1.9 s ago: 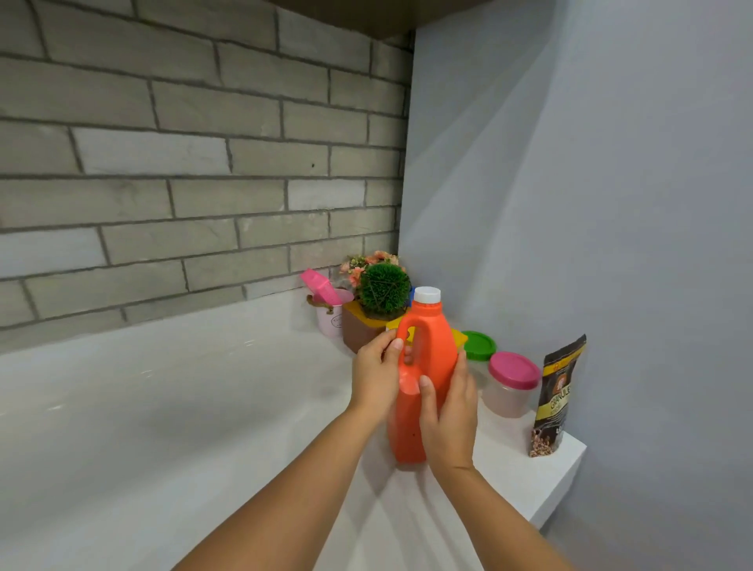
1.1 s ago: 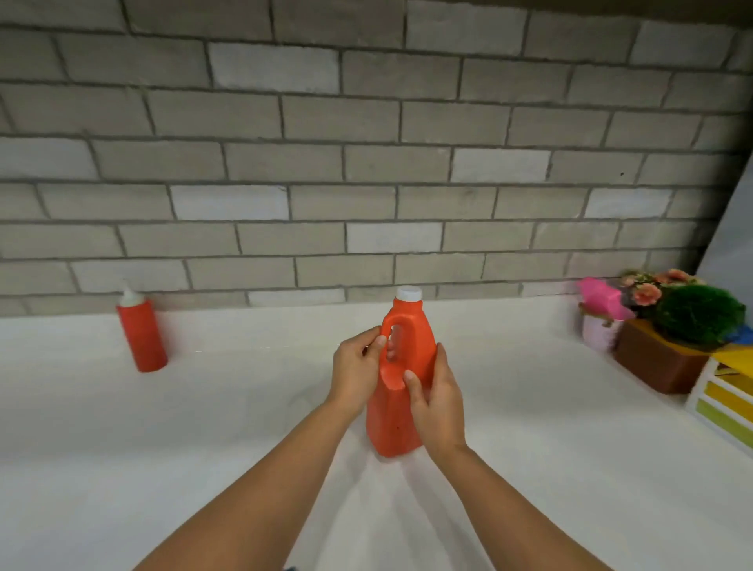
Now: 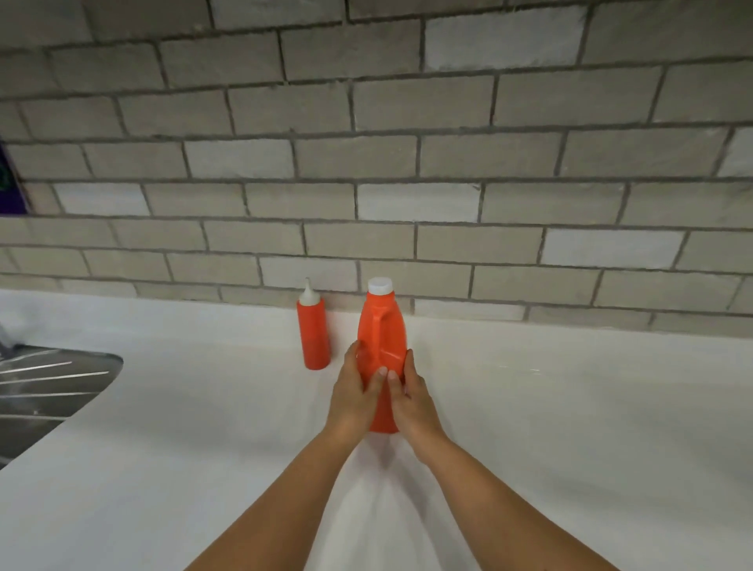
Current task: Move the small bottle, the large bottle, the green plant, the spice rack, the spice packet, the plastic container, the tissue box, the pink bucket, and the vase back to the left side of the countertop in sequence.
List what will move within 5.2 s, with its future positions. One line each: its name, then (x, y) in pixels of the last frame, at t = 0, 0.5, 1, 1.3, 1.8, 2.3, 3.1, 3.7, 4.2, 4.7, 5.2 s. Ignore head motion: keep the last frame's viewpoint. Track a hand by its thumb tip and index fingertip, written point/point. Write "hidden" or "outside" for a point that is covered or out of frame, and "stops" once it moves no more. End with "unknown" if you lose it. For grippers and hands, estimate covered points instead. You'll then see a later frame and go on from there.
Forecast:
large orange bottle with white cap: (381, 357) (353, 332) (358, 320) stops
left hand: (384, 366)/(364, 337) (352, 336)/(342, 323) (348, 324)/(342, 311) (349, 324)/(341, 309) (352, 318)/(351, 315) (523, 348)/(519, 337) outside outside outside outside outside
right hand: (391, 366)/(408, 344) (359, 340)/(374, 324) (363, 327)/(375, 317) (364, 324)/(376, 314) (418, 332)/(421, 331) (609, 383)/(594, 379) outside outside outside outside outside

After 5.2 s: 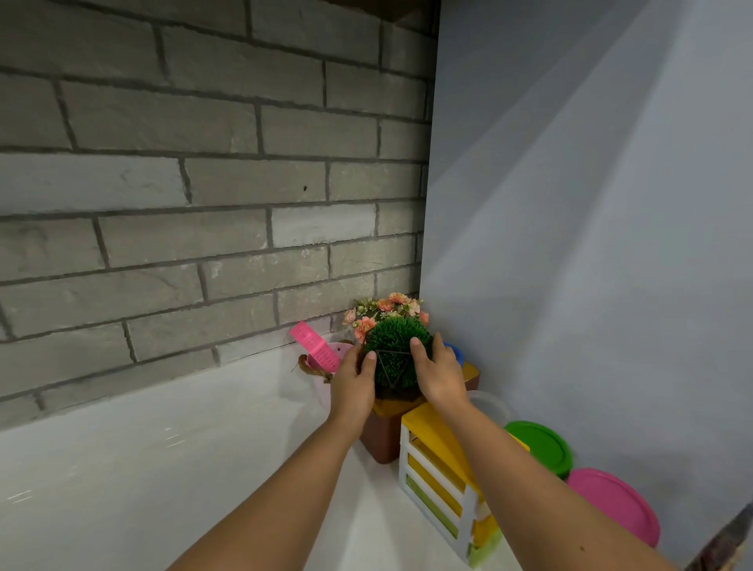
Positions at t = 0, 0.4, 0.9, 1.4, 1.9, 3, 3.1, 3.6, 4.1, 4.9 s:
green plant in wire holder: (397, 358) (370, 349) (201, 404) outside hidden hidden hidden hidden hidden hidden
left hand: (372, 350)/(362, 339) (339, 339)/(337, 330) (141, 402)/(149, 390) outside unknown
right hand: (414, 335)/(439, 328) (389, 320)/(415, 312) (219, 360)/(257, 344) outside unknown

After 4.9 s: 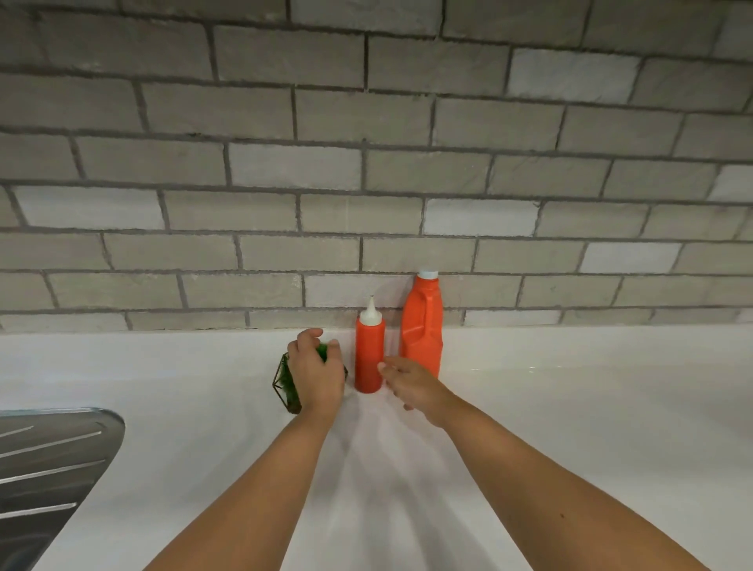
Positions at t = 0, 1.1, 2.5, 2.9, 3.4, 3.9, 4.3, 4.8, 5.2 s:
yellow, white and green spice rack: outside outside outside outside outside outside outside (684, 400) (597, 403)
left hand: (331, 342)/(321, 332) outside outside outside outside outside outside (712, 390)/(730, 404) (614, 397)/(638, 408)
right hand: (380, 361)/(378, 362) outside outside outside outside outside outside (743, 392)/(736, 389) (645, 393)/(665, 396)

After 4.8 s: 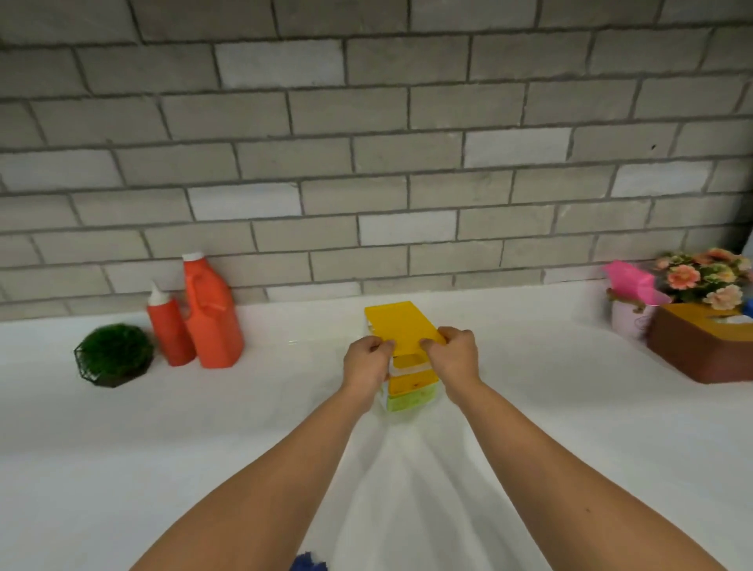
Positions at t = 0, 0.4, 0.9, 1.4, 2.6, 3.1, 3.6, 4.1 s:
yellow, white and green spice rack: (404, 354) (317, 360) (263, 351) (256, 344) (260, 335) stops
left hand: (390, 342)/(393, 352) (295, 353)/(300, 360) (232, 339)/(237, 344) (236, 339)/(239, 330) (250, 330)/(246, 310) (333, 335)/(333, 310) (531, 389)/(526, 359) (737, 456)/(717, 420)
right hand: (423, 342)/(424, 340) (337, 348)/(338, 349) (275, 342)/(283, 332) (260, 350)/(273, 325) (279, 341)/(291, 309) (366, 362)/(383, 331) (581, 431)/(604, 395) outside

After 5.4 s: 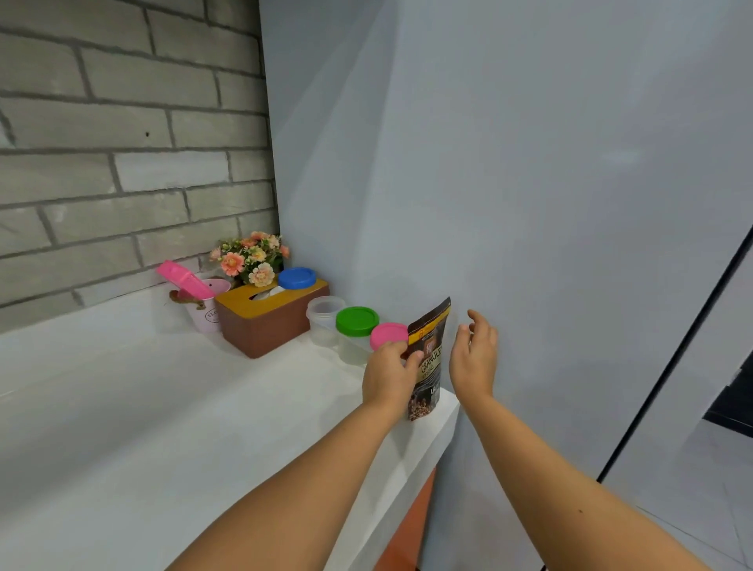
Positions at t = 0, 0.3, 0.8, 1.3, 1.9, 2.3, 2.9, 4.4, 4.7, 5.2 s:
brown granules packet: (427, 360) (428, 364) (280, 374) outside outside hidden hidden hidden hidden hidden
left hand: (422, 347)/(416, 348) (408, 344)/(410, 351) (243, 347)/(251, 345) outside outside unknown
right hand: (468, 323)/(469, 309) (465, 314)/(464, 303) (310, 318)/(298, 315) (30, 378)/(17, 389) outside outside unknown

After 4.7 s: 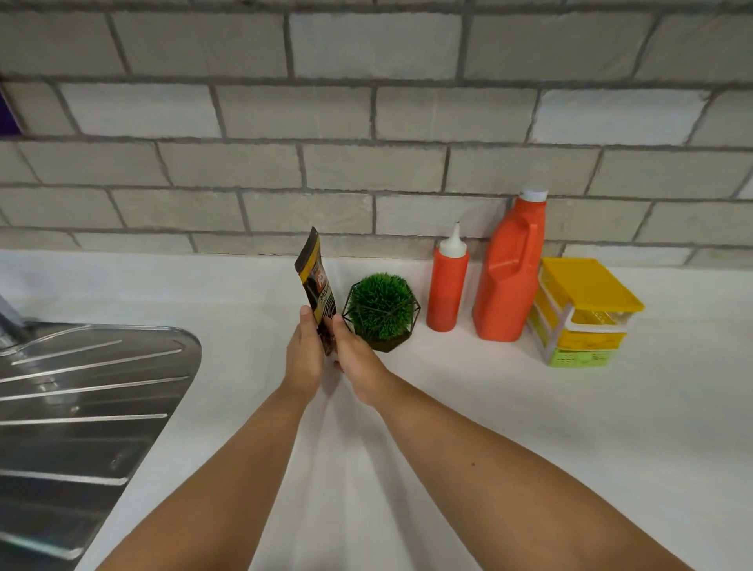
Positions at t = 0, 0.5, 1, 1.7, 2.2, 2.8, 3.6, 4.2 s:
left hand: (305, 307)/(335, 307) (288, 294)/(320, 294) (279, 291)/(295, 286) (372, 277)/(381, 287) (659, 315)/(653, 327) outside outside outside
right hand: (333, 315)/(317, 314) (324, 312)/(311, 319) (320, 307)/(311, 317) (457, 299)/(436, 314) outside/(722, 356) outside outside outside

